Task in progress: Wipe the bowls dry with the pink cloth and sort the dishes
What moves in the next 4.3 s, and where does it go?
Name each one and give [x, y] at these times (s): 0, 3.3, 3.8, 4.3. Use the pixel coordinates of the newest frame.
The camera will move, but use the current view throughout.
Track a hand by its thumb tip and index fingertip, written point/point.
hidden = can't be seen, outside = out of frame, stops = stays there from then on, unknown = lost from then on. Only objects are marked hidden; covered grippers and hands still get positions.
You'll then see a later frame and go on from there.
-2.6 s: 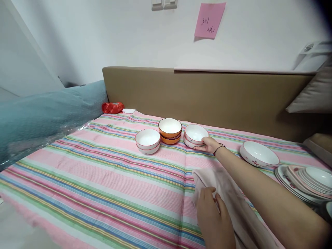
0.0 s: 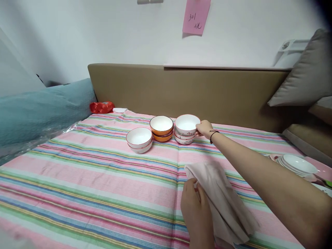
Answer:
stack of brown floral plates: hidden outside [154, 192] [126, 193]
right hand: [195, 129]/[194, 127] outside/[329, 243] [180, 179]/[176, 170] [152, 179]/[151, 169]

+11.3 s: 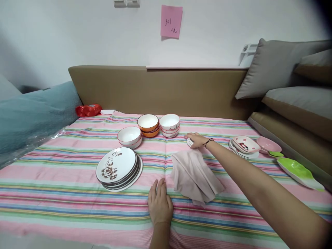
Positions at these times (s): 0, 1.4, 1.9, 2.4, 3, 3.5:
pink square patterned dishes: [246, 144] hidden [242, 142] [238, 161] [207, 173] [151, 149]

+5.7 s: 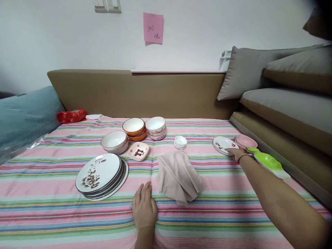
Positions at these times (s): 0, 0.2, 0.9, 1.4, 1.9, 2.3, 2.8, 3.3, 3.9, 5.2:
white plates with red flowers: hidden [224, 143] [171, 159] [161, 150] stops
pink cloth: [178, 177] [178, 177] [178, 177] [178, 177] [178, 177] [177, 176] [188, 177] [251, 208] stops

